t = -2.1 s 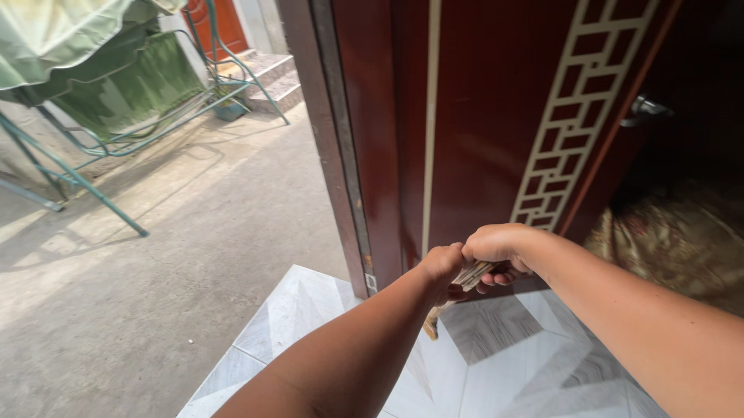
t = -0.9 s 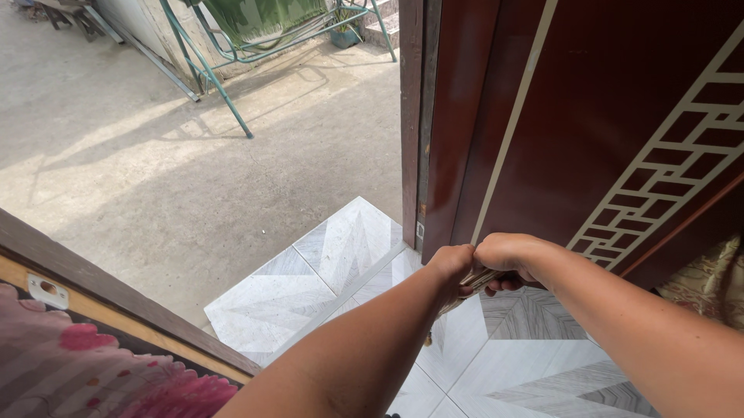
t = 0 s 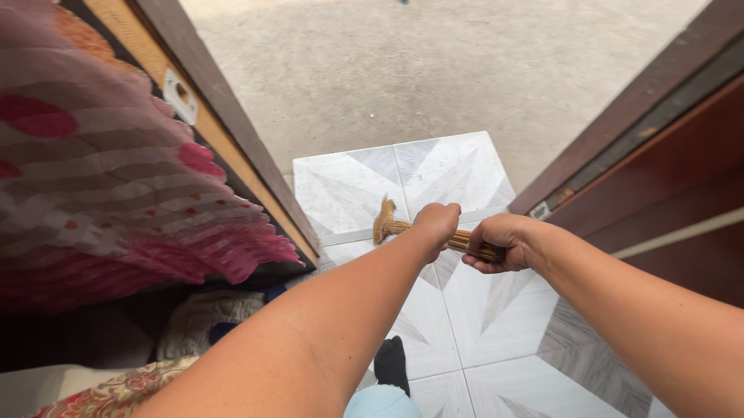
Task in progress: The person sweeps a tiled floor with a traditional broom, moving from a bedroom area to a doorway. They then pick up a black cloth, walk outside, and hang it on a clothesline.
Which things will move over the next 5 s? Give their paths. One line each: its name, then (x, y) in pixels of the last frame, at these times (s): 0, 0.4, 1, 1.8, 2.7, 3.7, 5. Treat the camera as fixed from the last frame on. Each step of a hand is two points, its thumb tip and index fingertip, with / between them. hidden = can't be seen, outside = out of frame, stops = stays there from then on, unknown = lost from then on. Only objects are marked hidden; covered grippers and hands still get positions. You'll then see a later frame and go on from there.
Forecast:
straw broom: (428, 235) (368, 208) (377, 195) (393, 168) (506, 141) hidden hidden
left hand: (455, 209)/(455, 222) (383, 173)/(385, 186) (361, 141)/(360, 150) (366, 133)/(366, 140) (360, 125)/(361, 133) (328, 117)/(329, 124) (354, 88)/(355, 99)
right hand: (473, 245)/(468, 248) (390, 206)/(402, 206) (409, 188)/(414, 195) (410, 181)/(417, 186) (490, 135)/(486, 132) unknown

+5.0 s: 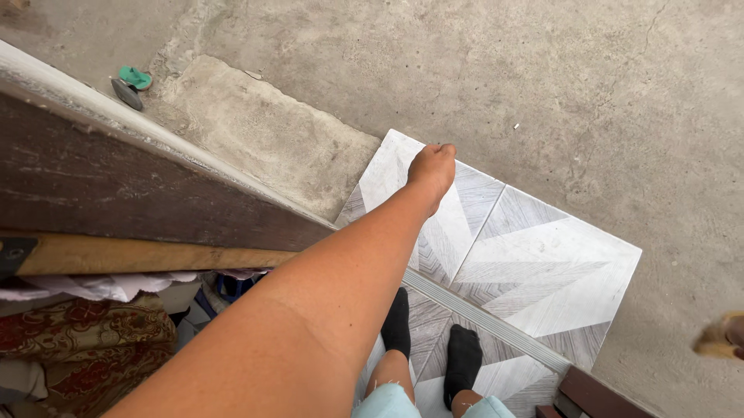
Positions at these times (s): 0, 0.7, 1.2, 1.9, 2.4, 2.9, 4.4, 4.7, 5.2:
straw broom: hidden (378, 167) (283, 352) outside (102, 371) (111, 272) (15, 158) outside outside
left hand: (448, 150)/(447, 157) (318, 272)/(324, 268) outside outside outside outside outside outside outside

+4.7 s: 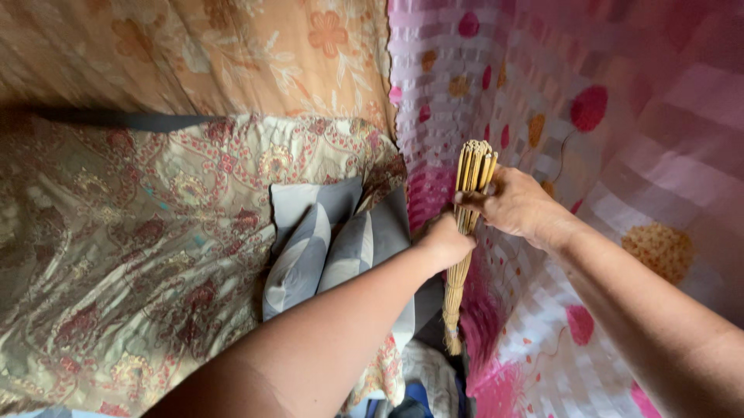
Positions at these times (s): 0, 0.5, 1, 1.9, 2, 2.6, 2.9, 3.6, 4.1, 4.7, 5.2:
straw broom: (462, 246) (438, 234) (437, 232) (434, 235) (437, 239) (448, 255) (444, 249) (426, 228) (426, 228) hidden hidden
left hand: (474, 241)/(460, 224) (448, 216)/(428, 193) (445, 217)/(413, 184) (430, 223)/(407, 200) (431, 227)/(407, 201) (425, 212)/(413, 219) (404, 210)/(398, 209) (373, 155)/(365, 152) (361, 216)/(350, 215) outside outside
right hand: (459, 201)/(467, 193) (426, 186)/(427, 179) (427, 184)/(429, 176) (428, 194)/(428, 184) (429, 197)/(429, 189) (442, 214)/(444, 215) (437, 196)/(440, 197) (392, 120)/(395, 118) (345, 201)/(340, 200) outside outside

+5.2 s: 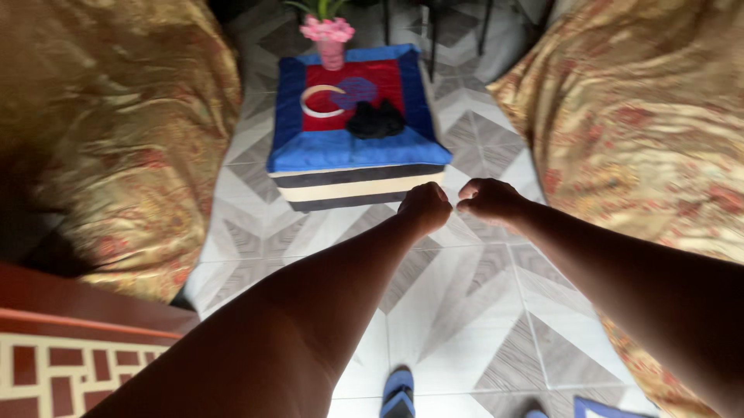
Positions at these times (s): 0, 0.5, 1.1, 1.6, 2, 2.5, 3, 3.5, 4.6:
black cloth: (375, 120) (375, 120) (375, 120) (372, 120) (377, 136) (324, 137) (238, 209) (211, 408) outside
left hand: (447, 205)/(442, 203) (372, 174)/(367, 175) (386, 145)/(380, 144) (370, 141)/(365, 141) (341, 144)/(338, 146) (301, 125)/(296, 142) (200, 199)/(210, 215) outside outside
right hand: (460, 210)/(464, 199) (404, 177)/(408, 174) (416, 158)/(420, 153) (390, 148)/(387, 117) (394, 159)/(391, 140) (319, 134)/(319, 138) (222, 193)/(220, 206) outside outside

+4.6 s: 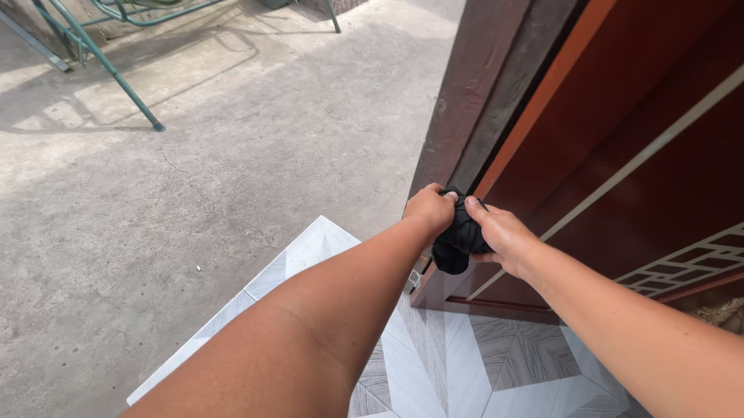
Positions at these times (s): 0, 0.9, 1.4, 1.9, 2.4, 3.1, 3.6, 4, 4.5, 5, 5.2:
black cloth: (458, 235) (377, 168) (368, 135) (362, 98) (394, 77) (444, 48) (471, 15) outside outside outside outside
left hand: (454, 196)/(443, 194) (383, 160)/(378, 145) (367, 126)/(365, 129) (367, 91)/(369, 99) (401, 65)/(405, 75) (449, 41)/(443, 45) (480, 13)/(479, 17) outside/(507, 3) outside outside outside
right hand: (471, 200)/(458, 214) (396, 140)/(391, 158) (387, 107)/(382, 133) (381, 89)/(372, 105) (416, 72)/(408, 96) (460, 52)/(449, 64) (489, 16)/(476, 25) outside/(505, 3) outside outside outside

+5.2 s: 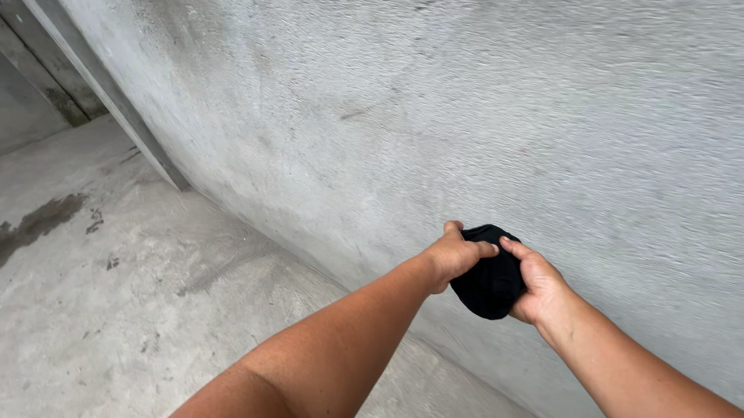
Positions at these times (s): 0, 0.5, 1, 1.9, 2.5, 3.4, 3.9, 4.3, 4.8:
black cloth: (488, 273) (324, 209) (216, 173) (141, 108) (114, 95) (116, 81) (118, 95) (123, 95) (127, 92)
left hand: (492, 255)/(459, 234) (325, 184)/(330, 181) (215, 147)/(222, 152) (133, 96)/(141, 106) (107, 83)/(119, 90) (123, 73)/(133, 79) (124, 90)/(128, 100) (133, 90)/(136, 101) (138, 87)/(145, 98)
right hand: (501, 244)/(486, 252) (326, 182)/(323, 196) (218, 149)/(217, 161) (141, 91)/(150, 104) (111, 81)/(120, 90) (105, 66)/(117, 69) (110, 81)/(121, 87) (113, 78)/(123, 85) (115, 74)/(126, 81)

